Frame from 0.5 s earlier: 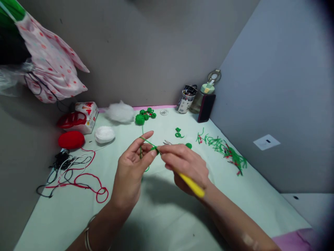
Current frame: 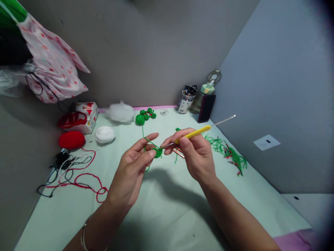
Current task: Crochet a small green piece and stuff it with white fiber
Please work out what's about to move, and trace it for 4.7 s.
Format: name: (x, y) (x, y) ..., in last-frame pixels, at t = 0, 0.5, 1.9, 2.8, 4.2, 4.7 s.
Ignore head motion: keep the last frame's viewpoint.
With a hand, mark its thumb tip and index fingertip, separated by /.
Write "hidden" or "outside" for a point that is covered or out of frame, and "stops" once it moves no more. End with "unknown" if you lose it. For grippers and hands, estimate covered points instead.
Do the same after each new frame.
yellow-handled crochet hook: (197, 132) (198, 164) (205, 137) hidden (189, 138) (177, 155)
small green crochet piece: (158, 152) (154, 148) (159, 149) (156, 149) (165, 155) (157, 172)
left hand: (158, 148)/(157, 135) (156, 150)/(153, 136) (158, 148)/(152, 133) (157, 149)/(151, 132) (167, 155)/(166, 137) (166, 163)/(165, 158)
right hand: (181, 138)/(172, 143) (171, 156)/(161, 155) (182, 141)/(174, 142) unknown

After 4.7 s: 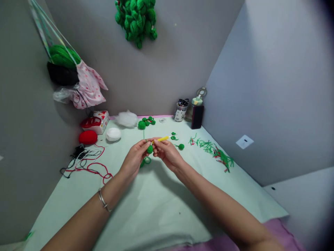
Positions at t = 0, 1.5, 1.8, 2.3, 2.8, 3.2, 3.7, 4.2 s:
yellow-handled crochet hook: (163, 139) (159, 158) (159, 158) (158, 159) (161, 159) (163, 162) (161, 163) (169, 158)
small green crochet piece: (150, 149) (150, 169) (151, 169) (151, 171) (151, 170) (151, 169) (150, 170) (155, 172)
left hand: (155, 142)/(156, 142) (152, 161)/(155, 160) (152, 161)/(155, 159) (153, 161)/(155, 161) (152, 163)/(153, 159) (153, 167)/(152, 156) (153, 165)/(150, 154) (156, 170)/(155, 154)
right hand: (153, 140)/(150, 142) (150, 161)/(148, 164) (150, 161)/(149, 164) (150, 162)/(147, 165) (150, 162)/(148, 165) (151, 164)/(149, 164) (150, 164)/(148, 165) (157, 163)/(152, 162)

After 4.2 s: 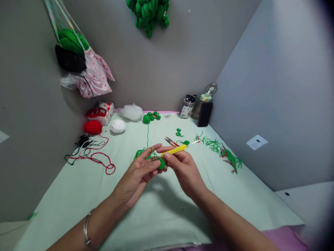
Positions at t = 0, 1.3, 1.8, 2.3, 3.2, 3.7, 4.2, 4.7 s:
yellow-handled crochet hook: (177, 149) (223, 180) (224, 179) (210, 181) (219, 189) (225, 191) (224, 196) (226, 201)
small green crochet piece: (161, 163) (179, 185) (176, 180) (182, 186) (171, 184) stops
left hand: (162, 160)/(161, 145) (185, 180)/(179, 160) (180, 176)/(174, 160) (184, 183)/(166, 155) (176, 182)/(165, 158) (176, 184)/(166, 160) (177, 184)/(168, 162) (173, 185)/(165, 164)
right hand: (164, 153)/(158, 153) (202, 175)/(195, 176) (198, 176)/(192, 176) (190, 180)/(184, 180) (196, 184)/(187, 187) (199, 186)/(191, 188) (196, 190)/(188, 193) (195, 191)/(188, 194)

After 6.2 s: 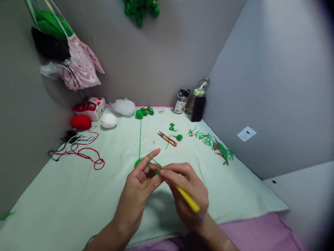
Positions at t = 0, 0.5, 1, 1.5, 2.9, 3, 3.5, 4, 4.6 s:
yellow-handled crochet hook: (189, 199) (197, 169) (200, 162) (188, 207) (199, 162) (203, 166) (196, 158) (208, 177) (207, 205)
left hand: (166, 170)/(159, 151) (165, 171)/(163, 156) (162, 171)/(161, 158) (165, 174)/(159, 157) (161, 170)/(159, 155) (161, 170)/(159, 155) (164, 171)/(155, 149) (162, 174)/(156, 152) (164, 169)/(157, 152)
right hand: (168, 177)/(160, 172) (176, 168)/(169, 169) (183, 165)/(174, 169) (169, 181)/(159, 179) (184, 164)/(176, 165) (185, 166)/(176, 167) (186, 161)/(179, 167) (183, 175)/(174, 178) (175, 184)/(167, 182)

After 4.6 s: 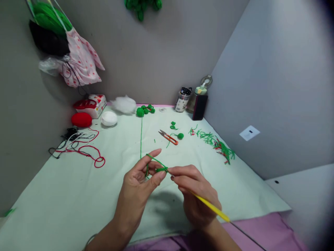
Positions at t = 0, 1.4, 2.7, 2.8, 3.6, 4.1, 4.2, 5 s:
yellow-handled crochet hook: (211, 206) (199, 161) (188, 201) (196, 192) (203, 163) (202, 166) (196, 175) (197, 174)
left hand: (166, 168)/(159, 151) (166, 168)/(166, 155) (166, 168)/(161, 151) (165, 166)/(163, 154) (163, 171)/(162, 159) (163, 169)/(161, 152) stops
right hand: (178, 183)/(169, 182) (181, 162)/(174, 164) (170, 176)/(161, 173) (176, 174)/(167, 172) (183, 165)/(174, 168) (181, 167)/(172, 170) (174, 170)/(166, 172) (174, 172)/(167, 171)

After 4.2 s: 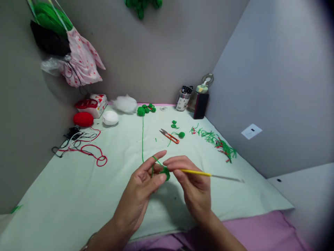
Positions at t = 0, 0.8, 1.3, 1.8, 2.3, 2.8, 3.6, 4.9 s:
yellow-handled crochet hook: (198, 173) (199, 172) (196, 156) (195, 156) (202, 191) (211, 169) (195, 170) (199, 176)
small green crochet piece: (165, 174) (163, 170) (164, 177) (165, 172) (159, 171) stops
left hand: (167, 169)/(163, 151) (166, 168)/(162, 150) (165, 173)/(168, 157) (165, 171)/(165, 157) (164, 171)/(162, 156) (164, 168)/(164, 153) (166, 169)/(164, 154) (165, 170)/(161, 153)
right hand: (176, 168)/(167, 170) (175, 170)/(168, 169) (185, 158)/(180, 163) (183, 157)/(177, 162) (177, 179)/(168, 178) (185, 168)/(176, 168) (175, 167)/(168, 168) (177, 171)/(170, 171)

